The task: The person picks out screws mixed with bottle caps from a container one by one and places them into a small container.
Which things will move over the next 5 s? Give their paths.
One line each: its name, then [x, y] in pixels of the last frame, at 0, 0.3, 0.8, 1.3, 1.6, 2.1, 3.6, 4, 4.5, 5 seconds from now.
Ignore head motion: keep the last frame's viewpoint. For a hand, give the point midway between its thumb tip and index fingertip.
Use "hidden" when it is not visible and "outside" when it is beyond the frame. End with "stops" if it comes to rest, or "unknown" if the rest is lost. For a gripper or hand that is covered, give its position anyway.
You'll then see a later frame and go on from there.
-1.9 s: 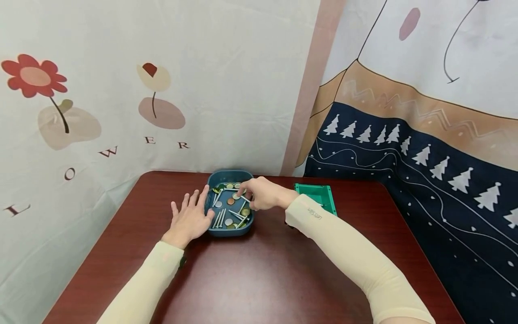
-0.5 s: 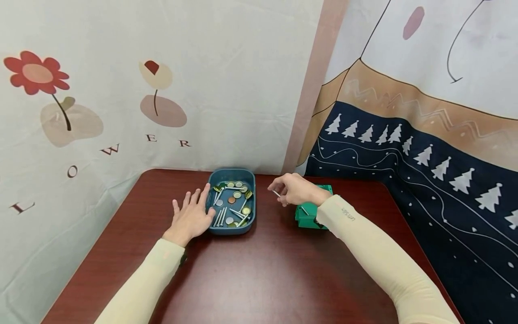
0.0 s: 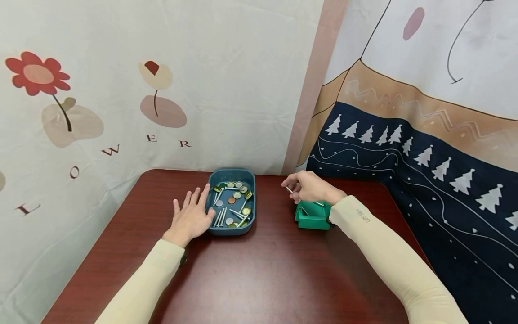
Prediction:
long silver screw: [290, 191] [296, 189] [304, 189] [308, 190] [309, 193] [308, 199] hidden hidden hidden [313, 204]
right hand: [280, 193] [286, 191] [295, 190] [299, 191] [299, 193] [298, 199] [282, 182] [270, 184] [253, 189] [234, 201]

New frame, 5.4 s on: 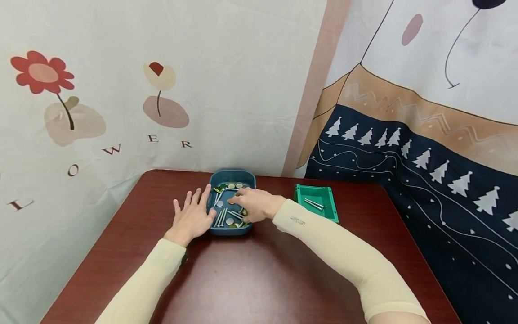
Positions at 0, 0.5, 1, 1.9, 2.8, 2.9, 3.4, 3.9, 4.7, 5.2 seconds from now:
long silver screw: [236, 214] [236, 214] [231, 215] [232, 212] [234, 208] [235, 207] [238, 203] [244, 201] [259, 200] [277, 199]
right hand: [228, 213] [224, 216] [221, 213] [226, 214] [223, 209] [224, 208] [227, 205] [233, 203] [246, 200] [264, 199]

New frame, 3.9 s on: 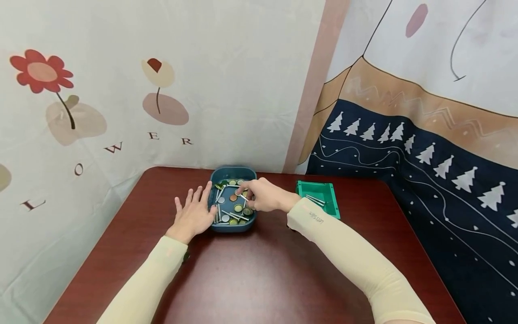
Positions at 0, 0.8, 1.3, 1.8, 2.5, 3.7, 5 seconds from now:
long silver screw: [244, 198] [260, 197] [278, 196] [294, 194] [311, 191] [311, 201] hidden
right hand: [233, 200] [247, 197] [265, 196] [281, 193] [298, 188] [303, 197] [286, 182]

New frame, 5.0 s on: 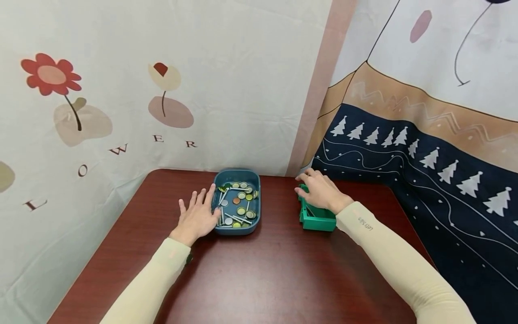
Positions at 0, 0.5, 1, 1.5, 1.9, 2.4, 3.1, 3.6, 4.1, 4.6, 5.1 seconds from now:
right hand: [289, 185] [278, 186] [268, 188] [260, 190] [252, 194] [241, 199] [227, 210] [224, 216] [225, 217] [224, 216] [232, 219]

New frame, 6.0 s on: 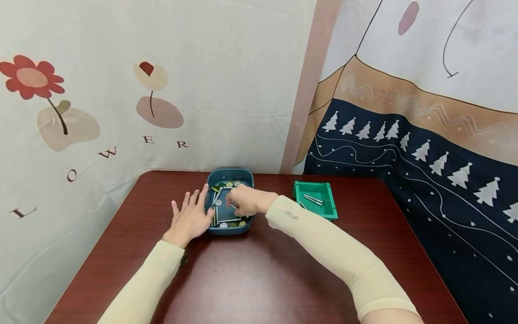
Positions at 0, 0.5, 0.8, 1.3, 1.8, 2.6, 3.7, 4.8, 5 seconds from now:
long silver screw: [235, 207] [239, 204] [245, 202] [259, 200] [272, 197] [292, 192] [311, 193] hidden hidden
right hand: [223, 210] [225, 206] [229, 202] [243, 198] [257, 195] [276, 189] [298, 188] [289, 182] [285, 181]

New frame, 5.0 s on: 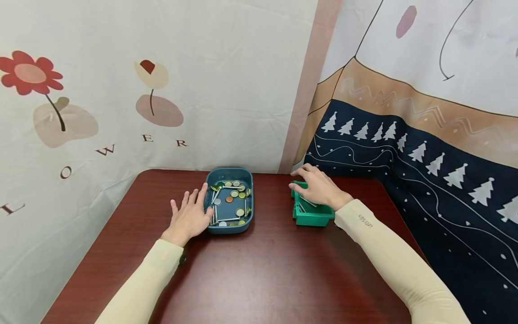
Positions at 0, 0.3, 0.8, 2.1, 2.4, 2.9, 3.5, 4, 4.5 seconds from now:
long silver screw: [228, 220] [228, 220] [228, 220] [228, 220] [228, 220] [227, 216] [227, 214] [229, 209] [232, 204]
right hand: [284, 181] [278, 182] [261, 185] [217, 213] [218, 217] [217, 214] [217, 215] [219, 212] [222, 207]

